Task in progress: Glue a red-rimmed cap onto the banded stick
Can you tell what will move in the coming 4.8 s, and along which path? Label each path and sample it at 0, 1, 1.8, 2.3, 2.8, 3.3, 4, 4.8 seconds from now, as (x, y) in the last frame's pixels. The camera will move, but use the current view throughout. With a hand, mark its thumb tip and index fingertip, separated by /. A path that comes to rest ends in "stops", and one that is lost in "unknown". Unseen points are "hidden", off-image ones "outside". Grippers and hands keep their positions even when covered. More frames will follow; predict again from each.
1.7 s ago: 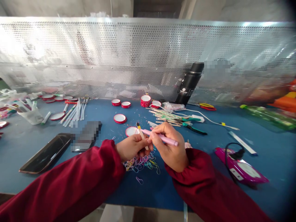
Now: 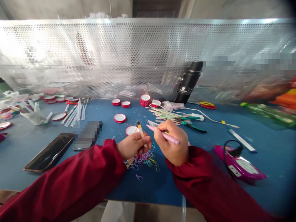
pink marker pen: (163, 134) (158, 140) (157, 141) (155, 141) (155, 141) (157, 140) (160, 137) (154, 141)
right hand: (155, 130)/(158, 135) (151, 134)/(154, 139) (149, 134)/(152, 140) (148, 134)/(151, 140) (148, 135)/(150, 141) (151, 134)/(153, 139) (154, 132)/(156, 137) (148, 134)/(151, 139)

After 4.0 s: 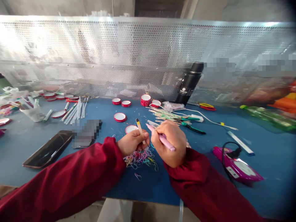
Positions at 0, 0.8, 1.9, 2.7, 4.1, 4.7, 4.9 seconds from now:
pink marker pen: (160, 137) (155, 140) (159, 133) (157, 137) (157, 140) (162, 136) (158, 139)
right hand: (154, 131)/(157, 136) (149, 133)/(151, 138) (152, 133)/(148, 126) (150, 134)/(153, 135) (151, 136)/(153, 137) (155, 131)/(158, 133) (152, 135)/(154, 137)

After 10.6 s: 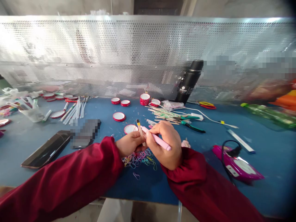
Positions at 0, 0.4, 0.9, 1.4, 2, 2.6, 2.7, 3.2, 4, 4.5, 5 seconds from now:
white stick with yellow and black bands: (141, 132) (141, 132) (141, 132) (141, 132) (141, 132) (141, 132) (141, 132) (141, 132) (134, 123) (127, 123) (118, 135)
pink marker pen: (156, 138) (156, 138) (157, 138) (156, 138) (157, 139) (156, 139) (156, 139) (156, 139) (153, 118) (146, 121) (145, 124)
left hand: (153, 135)/(147, 142) (151, 135)/(146, 145) (152, 136)/(146, 145) (153, 135)/(146, 145) (153, 136)/(145, 145) (156, 137)/(146, 144) (156, 137)/(146, 144) (156, 138)/(146, 144) (144, 127)/(145, 133) (137, 128)/(135, 135) (123, 137)/(121, 146)
right hand: (149, 133)/(152, 137) (150, 133)/(153, 137) (150, 133)/(153, 137) (150, 133)/(153, 137) (149, 133)/(153, 138) (149, 133)/(152, 139) (149, 133)/(152, 138) (149, 133)/(152, 138) (148, 128)/(145, 124) (146, 131)/(141, 130) (143, 131)/(140, 132)

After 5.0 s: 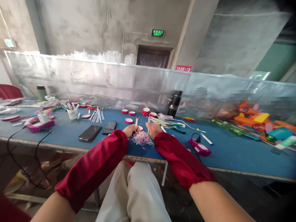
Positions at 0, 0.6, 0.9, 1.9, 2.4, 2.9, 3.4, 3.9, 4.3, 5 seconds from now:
white stick with yellow and black bands: (136, 123) (136, 123) (135, 124) (135, 126) (135, 126) (137, 130) stops
pink marker pen: (149, 122) (150, 120) (150, 123) (149, 141) (175, 146) (145, 134) (145, 134) stops
left hand: (139, 125)/(138, 130) (140, 126)/(138, 128) (139, 126)/(138, 129) (139, 130)/(136, 132) (139, 131)/(137, 133) (141, 134)/(138, 136) stops
right hand: (148, 126)/(146, 127) (147, 124)/(146, 122) (148, 121)/(146, 119) (147, 136)/(145, 133) (170, 143)/(168, 140) (142, 130)/(141, 128) (141, 131)/(142, 132) stops

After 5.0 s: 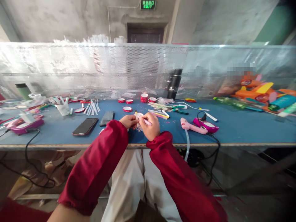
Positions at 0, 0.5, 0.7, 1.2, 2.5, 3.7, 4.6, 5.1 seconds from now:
white stick with yellow and black bands: (137, 117) (136, 116) (135, 115) (137, 106) (137, 105) (140, 111) stops
pink marker pen: (145, 120) (147, 121) (148, 121) (151, 117) (160, 115) (149, 111) (151, 108) (151, 109)
left hand: (143, 121)/(137, 124) (141, 119)/(138, 121) (141, 117)/(137, 120) (142, 108)/(140, 111) (142, 104)/(141, 107) (146, 115)/(142, 117) (146, 116)/(143, 118) (145, 117)/(143, 119)
right hand: (142, 118)/(143, 120) (143, 117)/(144, 120) (144, 117)/(144, 120) (147, 113)/(148, 115) (157, 110)/(158, 111) (145, 109)/(144, 109) (146, 106)/(147, 108) (147, 108)/(148, 110)

